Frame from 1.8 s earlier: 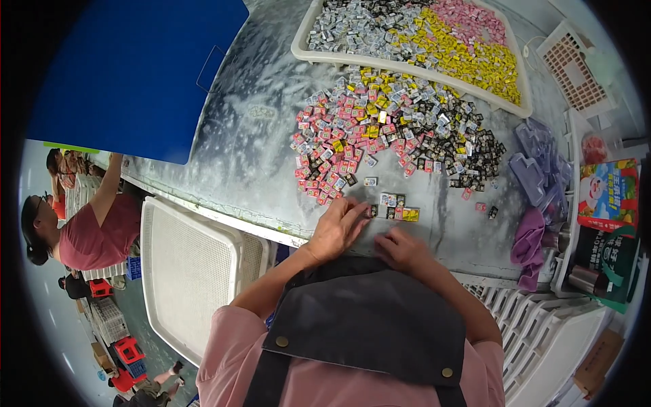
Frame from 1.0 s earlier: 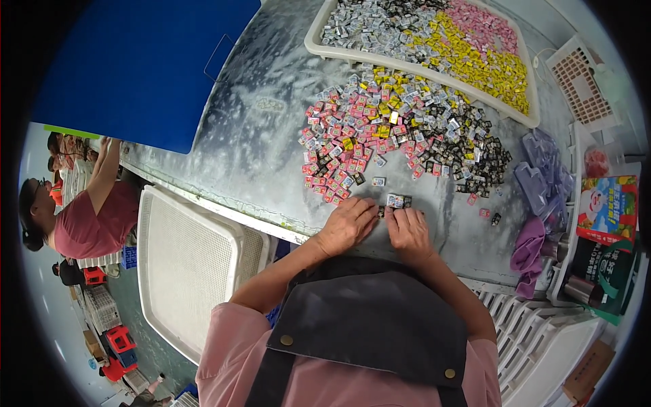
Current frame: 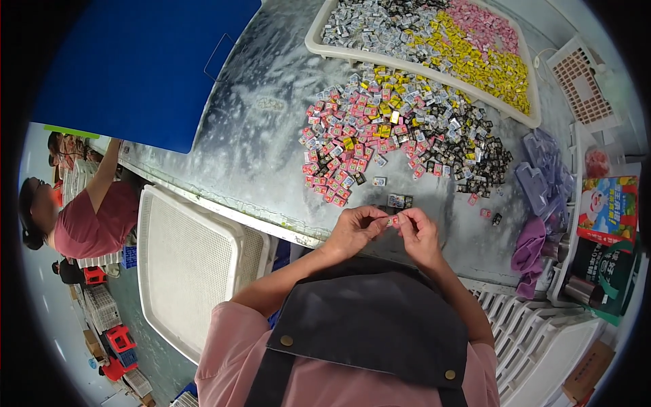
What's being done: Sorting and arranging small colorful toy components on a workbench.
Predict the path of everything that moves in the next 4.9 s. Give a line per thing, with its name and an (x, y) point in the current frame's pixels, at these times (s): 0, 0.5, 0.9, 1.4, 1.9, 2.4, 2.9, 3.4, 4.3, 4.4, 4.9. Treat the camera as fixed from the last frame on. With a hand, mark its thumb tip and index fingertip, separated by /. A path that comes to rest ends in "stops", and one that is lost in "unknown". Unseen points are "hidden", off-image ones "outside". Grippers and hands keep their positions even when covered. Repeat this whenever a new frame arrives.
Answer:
small pink block: (394, 220) (387, 222) (387, 211) hidden hidden hidden hidden hidden (408, 216) stops
left hand: (384, 222)/(388, 219) (381, 225)/(383, 226) (378, 218)/(379, 204) (389, 213)/(387, 203) (390, 207)/(388, 198) (377, 218)/(378, 205) (375, 228)/(378, 211) (388, 223)/(396, 202) (388, 231)/(405, 211) (387, 230)/(404, 211) (393, 228)/(398, 186)
right hand: (399, 216)/(400, 217) (387, 232)/(390, 219) (390, 219)/(392, 206) (400, 212)/(399, 201) (406, 201)/(401, 194) (395, 219)/(384, 202) (393, 229)/(388, 210) (409, 220)/(407, 204) (417, 229)/(419, 211) (414, 230)/(415, 212) (413, 228)/(424, 196)

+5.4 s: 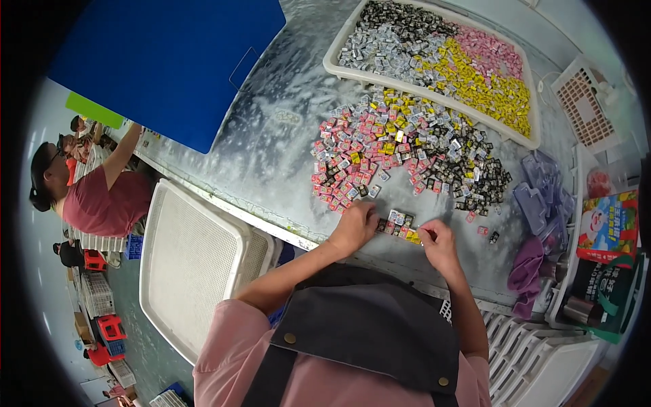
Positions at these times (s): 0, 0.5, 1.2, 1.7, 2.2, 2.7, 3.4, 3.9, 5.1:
clear blister pack of colorful blocks: (398, 228) (366, 220) (271, 172) stops
small pink block: (404, 233) (374, 224) (312, 192) (274, 172) stops
clear plastic blister tray: hidden hidden hidden hidden hidden hidden (536, 209) (423, 238) hidden
left hand: (375, 218)/(374, 206) (344, 210)/(346, 209) (250, 164)/(244, 156) (371, 182)/(362, 153) (357, 202)/(352, 181) (376, 227)/(370, 193) (367, 212)/(367, 185) (379, 225)/(383, 198) (384, 199)/(388, 182)
right hand: (420, 231)/(424, 231) (395, 218)/(397, 218) (384, 188)/(385, 173) (524, 217)/(532, 212) (524, 227)/(526, 218) (530, 223)/(535, 222) (532, 217)/(531, 215) (431, 244)/(428, 238) (395, 203)/(402, 191)

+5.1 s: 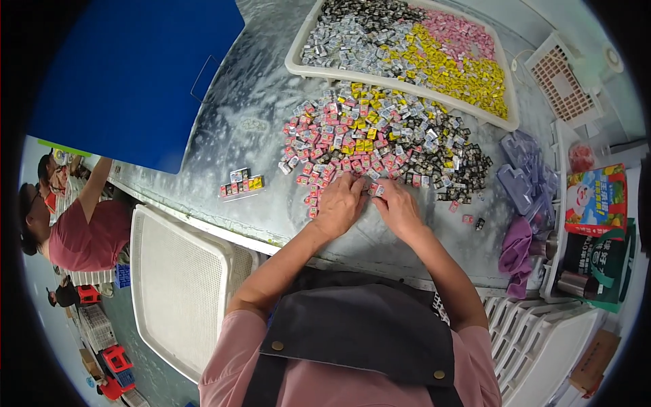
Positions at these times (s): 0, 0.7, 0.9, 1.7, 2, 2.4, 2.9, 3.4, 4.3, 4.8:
handful of yellow blocks: hidden hidden hidden hidden hidden (458, 75) (471, 85) (468, 90) (467, 75) (428, 159)
left hand: (363, 197)/(364, 179) (375, 224)/(378, 200) (382, 218)/(386, 199) (362, 216)/(360, 193) (371, 207)/(373, 191) (383, 156)/(379, 136) (462, 107)/(447, 74) (457, 81)/(444, 78) (454, 63)/(453, 77) (396, 148)/(398, 146)
right hand: (375, 200)/(380, 186) (410, 191)/(408, 179) (409, 207)/(406, 200) (454, 127)/(455, 121) (366, 152)/(366, 131) (449, 96)/(458, 85) (479, 92)/(488, 88) (473, 85)/(477, 87) (462, 68)/(457, 70) (435, 171)/(434, 158)

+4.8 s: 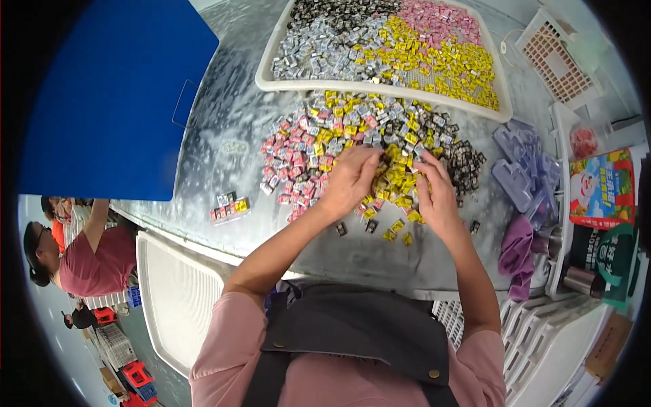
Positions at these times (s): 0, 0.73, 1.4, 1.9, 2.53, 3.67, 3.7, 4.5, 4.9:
left hand: (374, 159)/(378, 155) (350, 236)/(353, 217) (354, 250)/(360, 238) (348, 223)/(346, 207) (364, 219)/(371, 203) (351, 227)/(353, 208) (353, 228)/(357, 210) (356, 229)/(362, 210) (357, 231)/(361, 209)
right hand: (421, 177)/(419, 164) (399, 248)/(399, 236) (395, 262)/(399, 255) (402, 221)/(408, 210) (399, 221)/(400, 217) (369, 227)/(367, 213) (369, 227)/(368, 213) (376, 226)/(373, 212) (397, 217)/(381, 201)

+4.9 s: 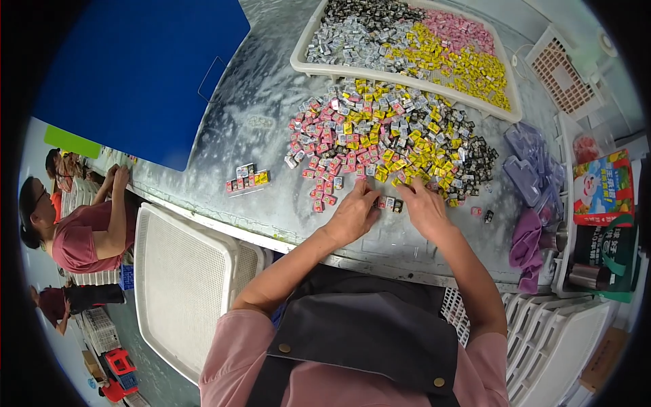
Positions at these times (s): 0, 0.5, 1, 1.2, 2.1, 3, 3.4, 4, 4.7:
left hand: (376, 214)/(382, 191) (393, 216)/(393, 193) (392, 215)/(394, 197) (390, 213)/(392, 198) (384, 200)/(383, 182) (366, 214)/(360, 201) (372, 210)/(374, 193) (371, 205)/(367, 188) (361, 197)/(367, 188)
right hand: (415, 203)/(400, 186) (409, 203)/(410, 194) (418, 216)/(424, 206) (405, 217)/(411, 209) (400, 213)/(398, 196) (403, 214)/(402, 197) (398, 215)/(397, 199) (414, 164)/(413, 155) (425, 168)/(424, 161)

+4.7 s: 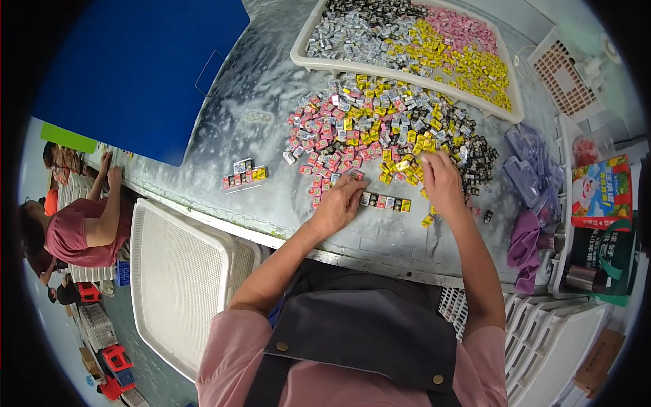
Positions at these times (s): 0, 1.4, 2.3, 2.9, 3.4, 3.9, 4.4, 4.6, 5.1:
row of colorful blocks: (384, 201) (387, 202) (386, 247) stops
left hand: (359, 194)/(366, 185) (371, 209)/(377, 191) (376, 254)/(380, 238) (365, 253)/(373, 237) (357, 255)/(365, 244) (367, 262)/(375, 245) (388, 210)/(391, 185) (391, 198)/(395, 180) (402, 149)/(398, 147)
right hand: (425, 166)/(424, 159) (402, 215)/(401, 198) (399, 256)/(397, 243) (409, 265)/(402, 249) (407, 265)/(403, 251) (407, 269)/(403, 255) (416, 199)/(415, 190) (412, 194)/(412, 189) (417, 161)/(421, 151)

